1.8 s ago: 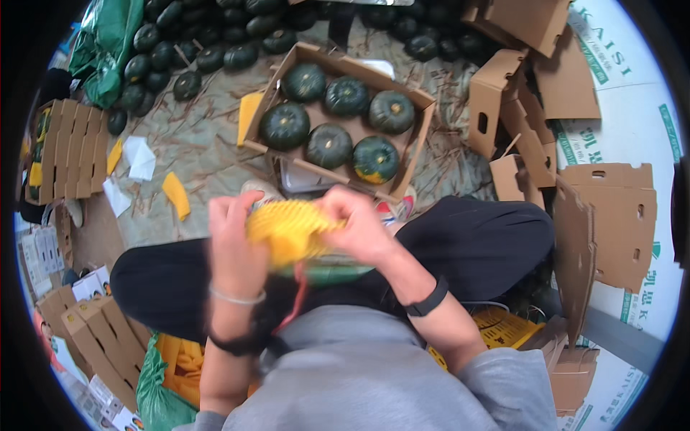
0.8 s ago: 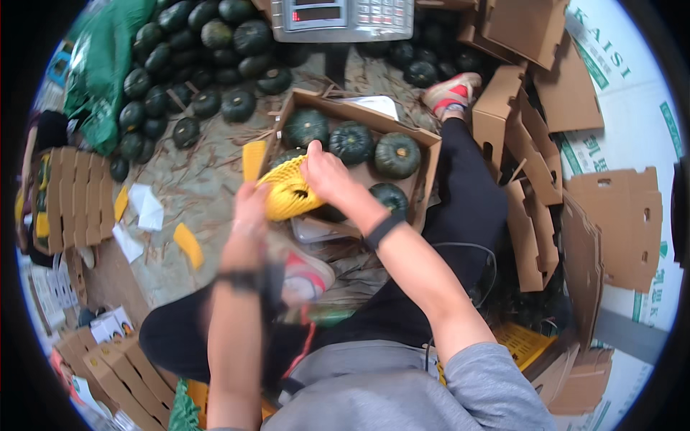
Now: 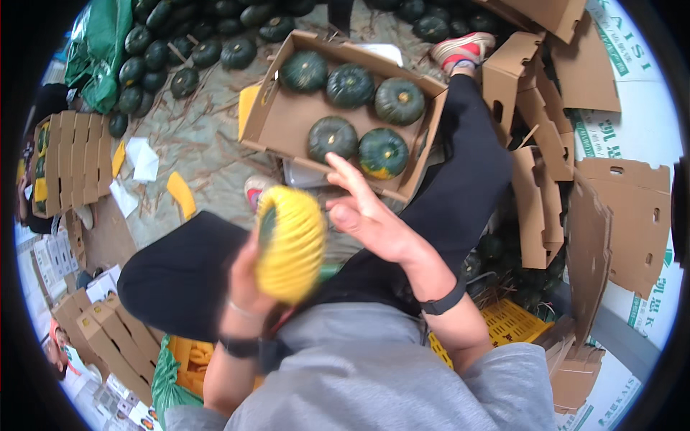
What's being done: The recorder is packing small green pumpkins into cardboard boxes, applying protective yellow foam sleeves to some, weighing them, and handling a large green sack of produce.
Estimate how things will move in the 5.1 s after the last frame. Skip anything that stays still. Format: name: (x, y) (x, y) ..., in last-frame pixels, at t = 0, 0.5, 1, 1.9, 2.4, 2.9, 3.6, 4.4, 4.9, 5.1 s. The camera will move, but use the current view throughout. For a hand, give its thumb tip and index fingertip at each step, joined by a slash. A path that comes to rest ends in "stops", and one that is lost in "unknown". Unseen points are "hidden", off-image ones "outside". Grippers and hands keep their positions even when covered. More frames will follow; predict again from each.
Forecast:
green pumpkin: (287, 244) (282, 213) (267, 127) (295, 138) stops
green pumpkin: (304, 72) (304, 72) (304, 72) (304, 72) (304, 72) (304, 72) (304, 72) (304, 72) (304, 72) (302, 104)
grey-green pumpkin: (399, 101) (399, 101) (399, 101) (403, 93) (364, 84) (355, 91) stops
yellow foam sleeve: (291, 244) (279, 210) (256, 126) (294, 138) stops
yellow foam sleeve: (248, 108) (248, 108) (248, 108) (248, 108) (248, 108) (248, 108) (242, 109) (295, 211) (295, 142) (318, 97)
left hand: (266, 238)/(291, 212) (279, 239)/(236, 186) (224, 139)/(214, 114) (340, 127)/(333, 97) (380, 147)/(381, 128) (254, 124)/(246, 115) (238, 120)/(240, 117) (280, 217)/(266, 187) (289, 146)/(294, 148) (310, 87)/(301, 92)
right hand: (331, 211)/(332, 164) (307, 250)/(304, 166) (260, 158)/(258, 96) (386, 114)/(405, 73) (358, 110)/(370, 58) (379, 174)/(387, 155) (306, 199)/(308, 168) (319, 199)/(330, 187) (323, 86)/(310, 98) (315, 71)/(325, 67)

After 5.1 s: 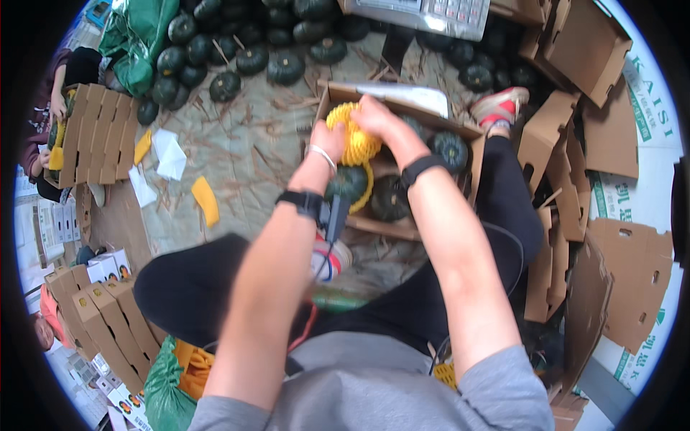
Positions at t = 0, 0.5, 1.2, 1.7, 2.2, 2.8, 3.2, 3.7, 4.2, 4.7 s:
green pumpkin: (335, 148) (336, 236) (328, 276) (311, 242) (341, 130) stops
grey-green pumpkin: (411, 128) (411, 128) (411, 128) (411, 128) (411, 128) (411, 128) (411, 128) (411, 128) (411, 128) (364, 253)
yellow foam sleeve: (354, 134) (335, 232) (327, 282) (299, 243) (339, 133) (344, 128) stops
yellow foam sleeve: (205, 200) (205, 200) (205, 200) (205, 200) (205, 200) (350, 187) (359, 282) (369, 276) (412, 152) (367, 246)
left hand: (344, 120)/(334, 122) (290, 198)/(320, 189) (315, 294)/(299, 235) (323, 262)/(282, 201) (262, 154)/(266, 159) (331, 220)/(325, 182) (341, 257)/(348, 252) (335, 249)/(351, 202) (377, 138)/(376, 139) (306, 204)/(342, 201)
right hand: (352, 105)/(362, 102) (370, 181)/(370, 192) (356, 305)/(350, 220) (311, 272)/(292, 216) (338, 145)/(328, 108) (369, 209)/(396, 153) (380, 263)/(373, 242) (383, 283)/(382, 255) (408, 122)/(412, 117) (385, 199)/(385, 207)

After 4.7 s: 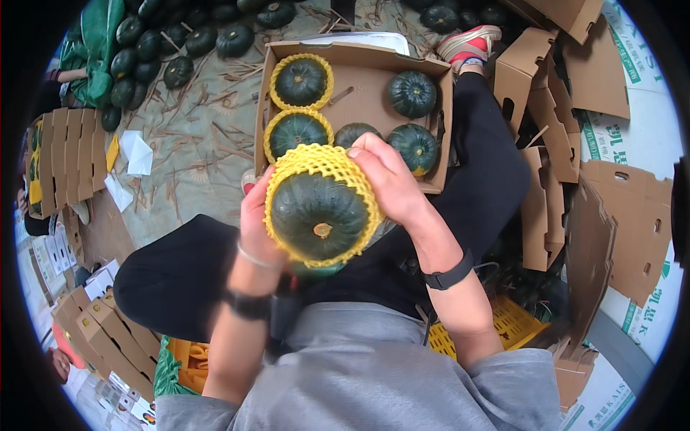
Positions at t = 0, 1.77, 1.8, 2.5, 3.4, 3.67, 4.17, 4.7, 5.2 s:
grey-green pumpkin: (320, 210) (370, 82) (370, 81) (356, 90) stops
yellow foam sleeve: (322, 203) (365, 84) (366, 83) (356, 90) stops
bunch of yellow foam sleeves: hidden hidden hidden hidden hidden (182, 340) (276, 256) (236, 210) (236, 210)
left hand: (267, 168)/(303, 159) (77, 248)/(68, 227) (84, 287)/(78, 269) (252, 350)/(242, 336) (243, 313)/(243, 308) (150, 325)/(148, 313) (266, 237)/(249, 219) (299, 269)/(291, 257) (289, 235)/(304, 220)
right hand: (351, 152)/(354, 161) (361, 103)/(355, 62) (361, 101)/(352, 60) (379, 153)/(377, 111) (373, 165)/(375, 126) (380, 166)/(384, 128) (300, 239)/(290, 207) (331, 217)/(318, 187) (349, 236)/(343, 216)

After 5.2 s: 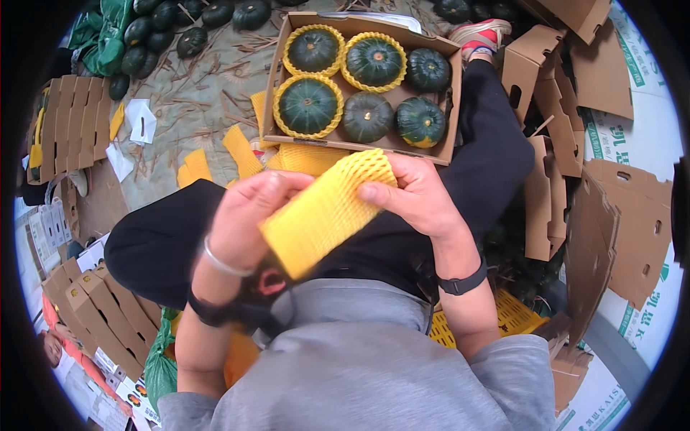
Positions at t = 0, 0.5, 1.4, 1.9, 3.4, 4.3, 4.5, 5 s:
grey-green pumpkin: (367, 116) (367, 116) (338, 183) (328, 183) (370, 113) stops
yellow foam sleeve: (327, 211) (322, 206) (339, 176) (329, 182) (370, 113) stops
yellow foam sleeve: hidden hidden hidden hidden (270, 179) (353, 195) (342, 203) (337, 174)
left hand: (296, 182)/(313, 171) (305, 165)/(326, 129) (292, 136)/(328, 128) (307, 196)/(297, 140) (259, 190)/(254, 148) (342, 181)/(345, 173) (326, 176)/(338, 154) (304, 151)/(317, 113)
right hand: (359, 185)/(353, 167) (361, 223)/(353, 190) (374, 121)/(375, 136) (359, 210)/(350, 129) (301, 170)/(297, 148) (385, 169)/(388, 160) (382, 196)/(368, 180) (390, 189)/(394, 167)

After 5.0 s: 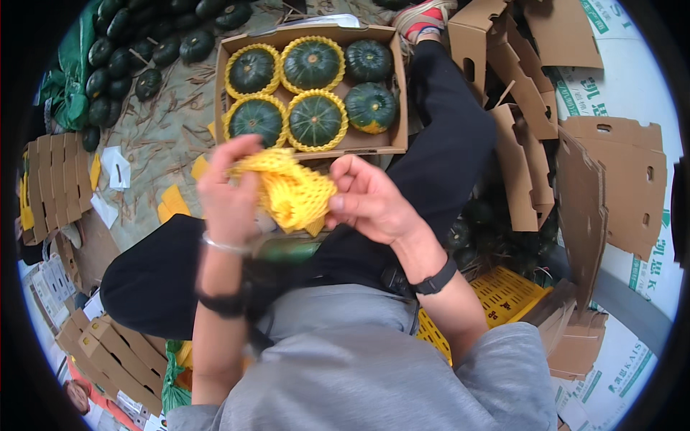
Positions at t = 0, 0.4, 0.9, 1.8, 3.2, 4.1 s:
grey-green pumpkin: (316, 120) (316, 120) (316, 120) (316, 120) (322, 121) (308, 105)
green pumpkin with yellow patch: (371, 108) (371, 108) (348, 144) (304, 219) (372, 114) (368, 107)
yellow foam sleeve: (316, 120) (316, 120) (316, 120) (316, 120) (322, 121) (307, 102)
yellow foam sleeve: (287, 190) (312, 195) (378, 114) (282, 220) (365, 112) (369, 115)
left hand: (255, 172)/(260, 134) (274, 152)/(301, 138) (363, 114)/(374, 115) (268, 187)/(320, 182) (333, 137)/(327, 95) (287, 180)/(292, 176)
right hand: (339, 194)/(341, 171) (343, 192)/(334, 163) (373, 89)/(381, 87) (341, 158)/(325, 126) (357, 137)/(349, 99) (306, 173)/(308, 155)

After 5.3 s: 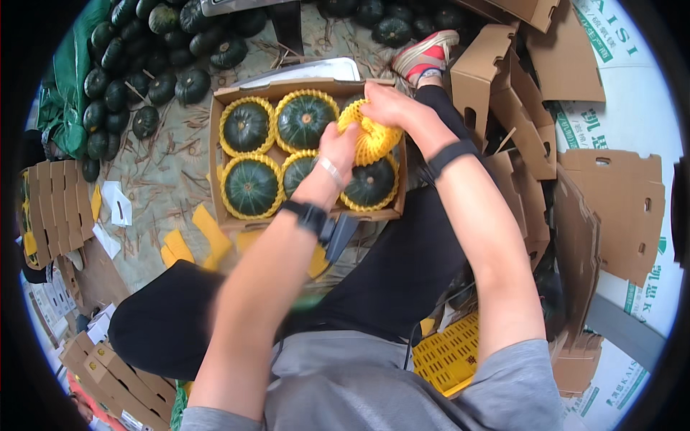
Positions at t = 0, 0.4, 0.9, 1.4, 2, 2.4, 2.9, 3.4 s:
open cardboard box: (309, 153) (309, 153) (309, 153) (309, 153) (309, 153) (309, 153) (327, 141) (109, 244)
dark green pumpkin: (359, 109) (316, 232) (299, 257) (298, 248) (361, 103) (369, 117) (392, 114) (392, 114)
yellow foam sleeve: (370, 133) (318, 222) (303, 254) (293, 244) (359, 103) (367, 117) (392, 114) (392, 114)
left hand: (353, 119)/(355, 118) (267, 180)/(300, 175) (283, 273)/(268, 211) (300, 275)/(240, 209) (326, 137)/(331, 97) (308, 135)/(281, 95) (260, 185)/(245, 175) (118, 310)/(121, 286)
right hand: (363, 98)/(371, 90) (348, 166)/(352, 179) (321, 283)/(314, 198) (308, 285)/(289, 220) (350, 124)/(350, 81) (358, 142)/(351, 103) (414, 127)/(410, 129) (334, 55)/(306, 43)

